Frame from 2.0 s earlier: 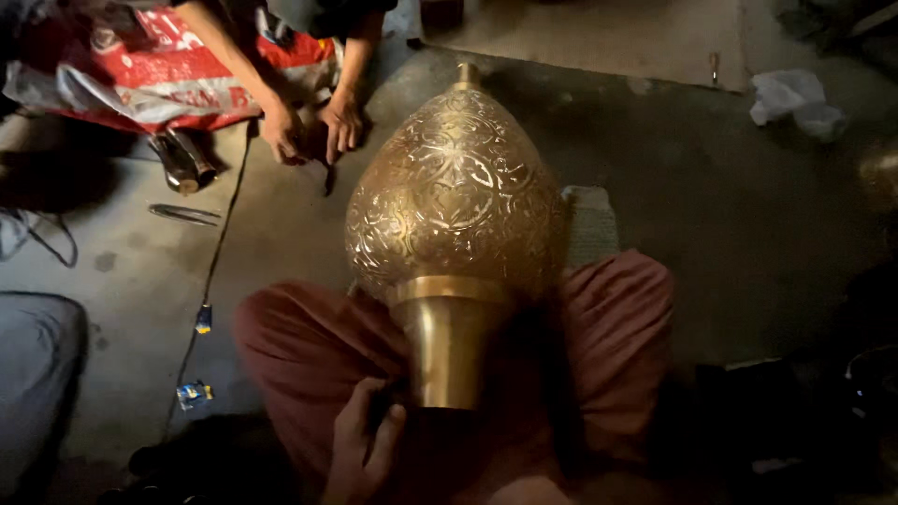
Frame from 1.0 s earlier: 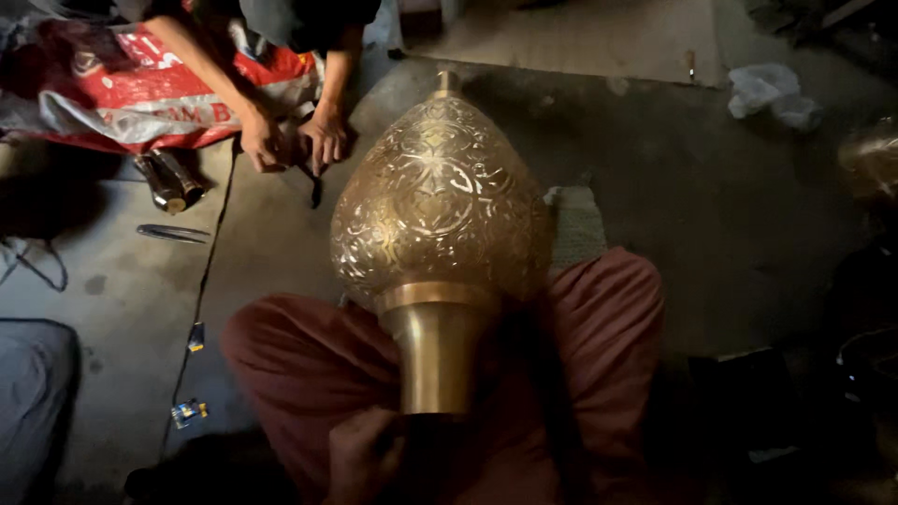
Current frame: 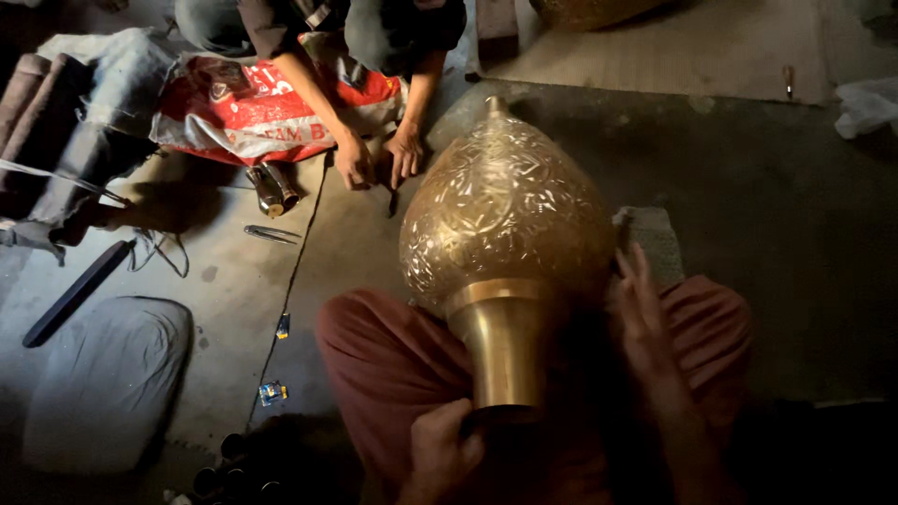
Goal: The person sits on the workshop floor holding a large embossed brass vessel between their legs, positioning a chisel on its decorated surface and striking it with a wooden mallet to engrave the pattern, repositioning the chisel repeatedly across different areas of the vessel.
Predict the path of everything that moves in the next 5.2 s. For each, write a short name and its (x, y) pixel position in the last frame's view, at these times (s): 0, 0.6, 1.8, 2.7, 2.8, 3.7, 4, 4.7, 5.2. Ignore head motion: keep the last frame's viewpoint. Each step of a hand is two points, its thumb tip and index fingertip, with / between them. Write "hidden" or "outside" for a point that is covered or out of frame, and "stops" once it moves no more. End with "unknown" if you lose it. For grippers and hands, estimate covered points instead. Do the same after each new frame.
small dark metal chisel: hidden hidden (473, 293) (494, 327) (490, 328) (445, 319) (427, 305) (435, 274) (408, 286)
flat wooden mallet stick: hidden hidden hidden (679, 318) (667, 315) (677, 297) (718, 342) (665, 289) (705, 289)
left hand: (478, 422)/(472, 416) (503, 420)/(497, 417) (478, 317)/(480, 298) (500, 329)/(488, 313) (497, 334)/(480, 311) (470, 334)/(449, 314) (451, 320)/(432, 297) (456, 291)/(445, 272) (426, 305)/(413, 284)
right hand: (629, 277)/(636, 241) (621, 260)/(632, 225) (589, 443)/(614, 386) (658, 379)/(668, 384) (648, 367)/(657, 374) (660, 353)/(669, 337) (669, 365)/(672, 357) (645, 333)/(653, 299) (673, 342)/(685, 331)

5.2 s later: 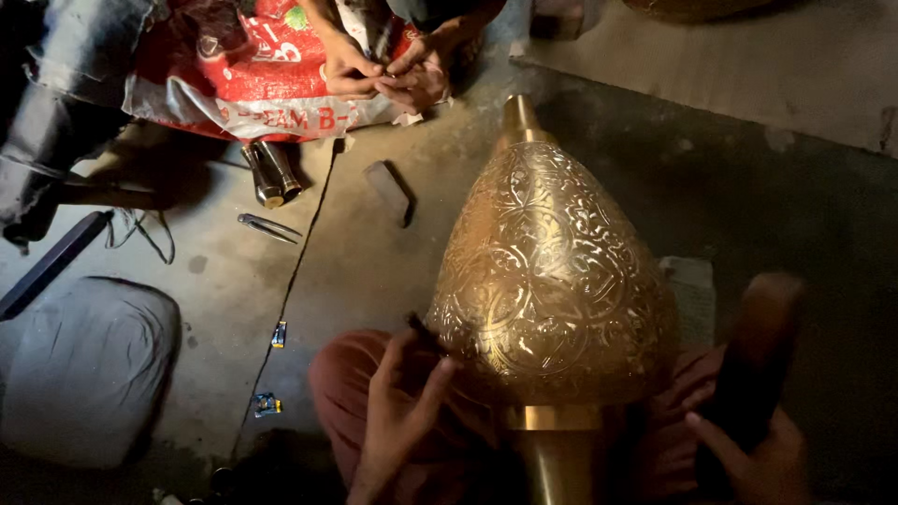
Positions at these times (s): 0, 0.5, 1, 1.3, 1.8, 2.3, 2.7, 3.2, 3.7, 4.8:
small dark metal chisel: (428, 337) (475, 292) (577, 300) (588, 323) (595, 341) (592, 336) (594, 330) (584, 322) (572, 310) (548, 294)
flat wooden mallet stick: (748, 379) (795, 365) (722, 396) (706, 385) (766, 392) (786, 379) (725, 353) (691, 320) (663, 286) (626, 258)
left hand: (447, 364)/(434, 334) (486, 329)/(483, 294) (549, 324)/(592, 299) (559, 338)/(602, 319) (557, 348)/(609, 339) (555, 346)/(614, 327) (555, 343)/(605, 321) (549, 336)/(595, 316) (540, 337)/(563, 319) (526, 326)/(533, 307)
right hand: (696, 417)/(709, 404) (722, 423)/(763, 381) (708, 434)/(747, 368) (707, 427)/(740, 363) (722, 431)/(785, 383) (716, 415)/(770, 357) (704, 403)/(754, 351) (678, 378)/(719, 340) (665, 352)/(728, 287) (647, 305)/(669, 247)

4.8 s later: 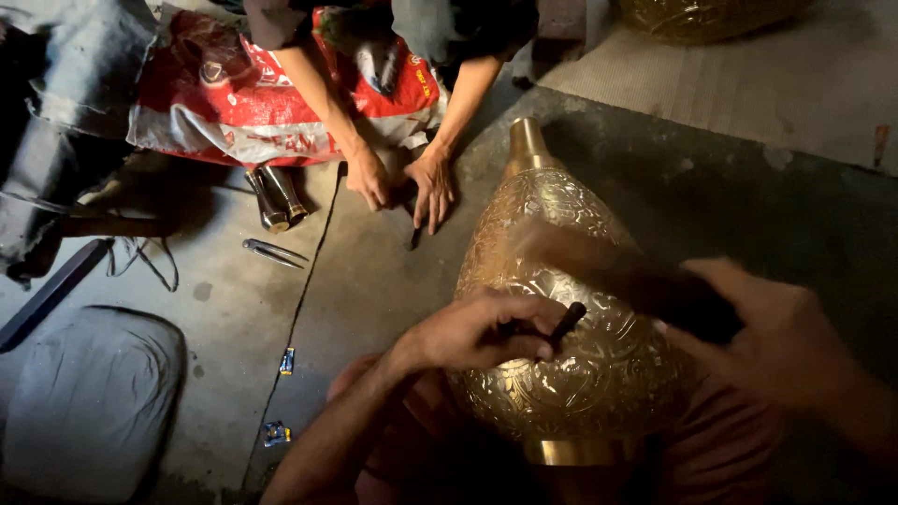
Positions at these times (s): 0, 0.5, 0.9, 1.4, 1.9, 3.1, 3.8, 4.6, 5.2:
small dark metal chisel: (565, 324) (576, 336) (577, 329) (570, 320) (557, 320) (540, 312) (528, 317) (524, 315) (520, 321)
flat wooden mallet stick: (638, 283) (698, 266) (673, 278) (666, 252) (647, 264) (602, 234) (585, 201) (561, 225) (539, 263)
left hand: (544, 356)/(551, 337) (550, 362)/(586, 329) (550, 364)/(569, 344) (550, 354)/(580, 306) (542, 354)/(564, 307) (535, 349)/(546, 298) (529, 351)/(536, 311) (528, 348)/(530, 303) (526, 357)/(527, 317)
right hand: (661, 331)/(681, 273) (691, 340)/(720, 297) (677, 336)/(703, 279) (666, 317)/(691, 265) (666, 317)/(682, 263) (639, 290)/(652, 232) (623, 278)/(636, 220) (627, 276)/(629, 232) (618, 281)/(595, 240)

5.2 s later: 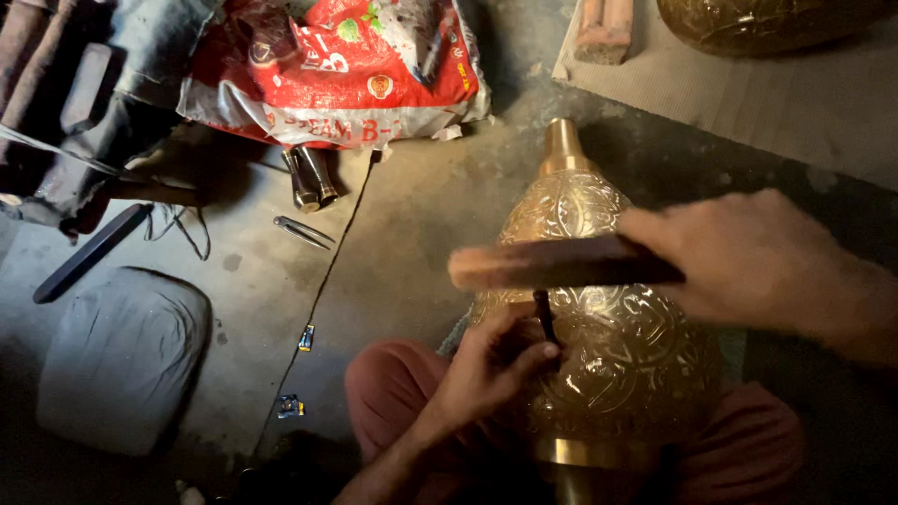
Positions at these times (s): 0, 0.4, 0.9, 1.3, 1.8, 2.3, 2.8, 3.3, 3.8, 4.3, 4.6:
small dark metal chisel: (546, 318) (543, 323) (537, 325) (529, 327) (524, 334) (519, 343) (515, 347) (517, 352) (519, 355) stops
flat wooden mallet stick: (571, 262) (561, 207) (550, 219) (549, 265) (530, 255) (513, 274) (502, 280) (499, 291) (504, 301) (490, 304) (481, 288)
left hand: (549, 354)/(554, 315) (548, 356)/(545, 312) (547, 356)/(543, 317) (545, 356)/(537, 325) (543, 360)/(531, 329) (539, 366)/(528, 340) (540, 368)/(529, 341) (542, 372)/(531, 345) (543, 374)/(534, 351) (547, 379)/(542, 363) (548, 378)/(542, 360)
right hand: (650, 287)/(631, 244) (623, 281)/(621, 238) (632, 272)/(624, 239) (638, 271)/(620, 235) (633, 276)/(612, 236) (619, 264)/(587, 238) (609, 268)/(580, 245) (598, 272)/(570, 245) (593, 285)/(572, 257) (588, 278)/(561, 261) (590, 284)/(570, 265)

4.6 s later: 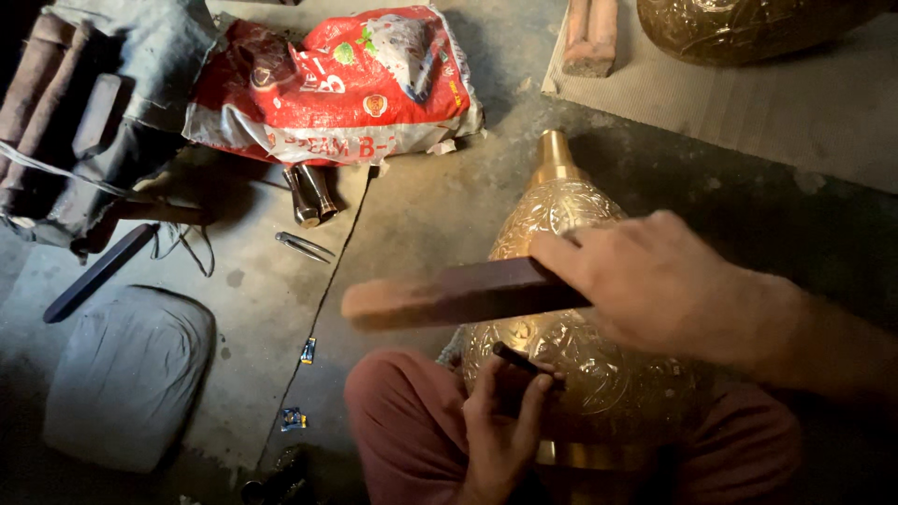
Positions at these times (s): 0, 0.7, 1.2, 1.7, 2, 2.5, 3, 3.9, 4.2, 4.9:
small dark metal chisel: (521, 361) (522, 369) (525, 369) (529, 373) (533, 373) (540, 377) (544, 376) (499, 334) (502, 352) (501, 363)
flat wooden mallet stick: (477, 292) (491, 318) (494, 316) (491, 326) (492, 304) (508, 317) (527, 314) (675, 221) (587, 260) (494, 240)
left hand: (545, 380)/(539, 362) (547, 385)/(540, 368) (550, 386)/(539, 368) (554, 390)/(548, 375) (556, 392)/(549, 377) (562, 393)/(554, 375) (564, 394)/(559, 375) (530, 353)/(512, 335) (535, 362)/(513, 344) (536, 373)/(515, 356)
right hand: (581, 285)/(562, 268) (599, 299)/(575, 274) (598, 295)/(581, 278) (608, 304)/(578, 285) (601, 315)/(579, 281) (605, 316)/(577, 287) (628, 331)/(602, 291) (676, 317)/(694, 249) (653, 292)/(633, 232) (593, 262)/(551, 189)

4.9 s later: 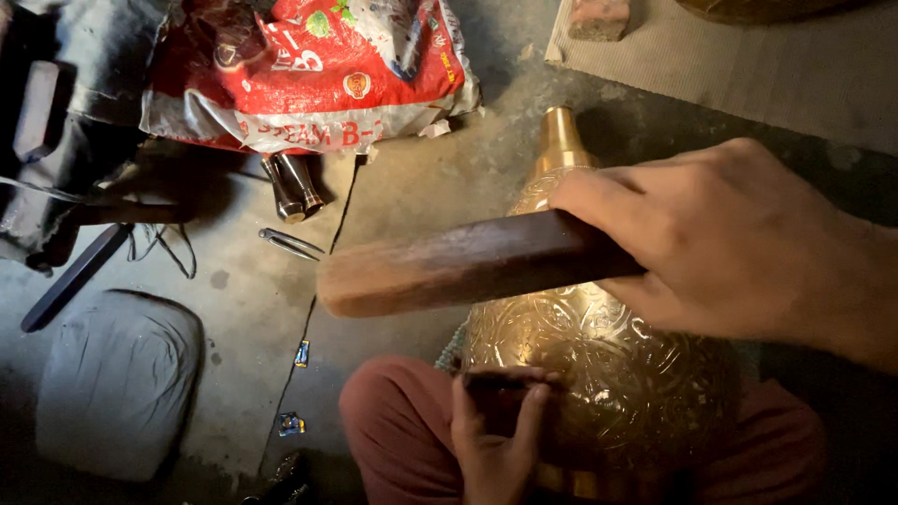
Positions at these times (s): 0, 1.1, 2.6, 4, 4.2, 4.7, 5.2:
small dark metal chisel: (502, 379) (516, 378) (529, 367) (506, 375) (511, 342) (625, 349) (653, 384)
flat wooden mallet stick: (491, 261) (525, 299) (517, 309) (560, 311) (657, 284) (737, 362) (801, 393)
left hand: (540, 390)/(517, 372) (547, 387)/(525, 364) (563, 385)/(542, 361) (536, 377)/(533, 354) (537, 373)/(531, 337) (609, 386)/(628, 347) (605, 400)/(661, 374)
right hand: (606, 285)/(558, 203) (520, 298)/(507, 281) (562, 291)/(529, 273) (634, 310)/(590, 273) (696, 357)/(688, 277) (758, 410)/(783, 366) (770, 428)/(767, 399)

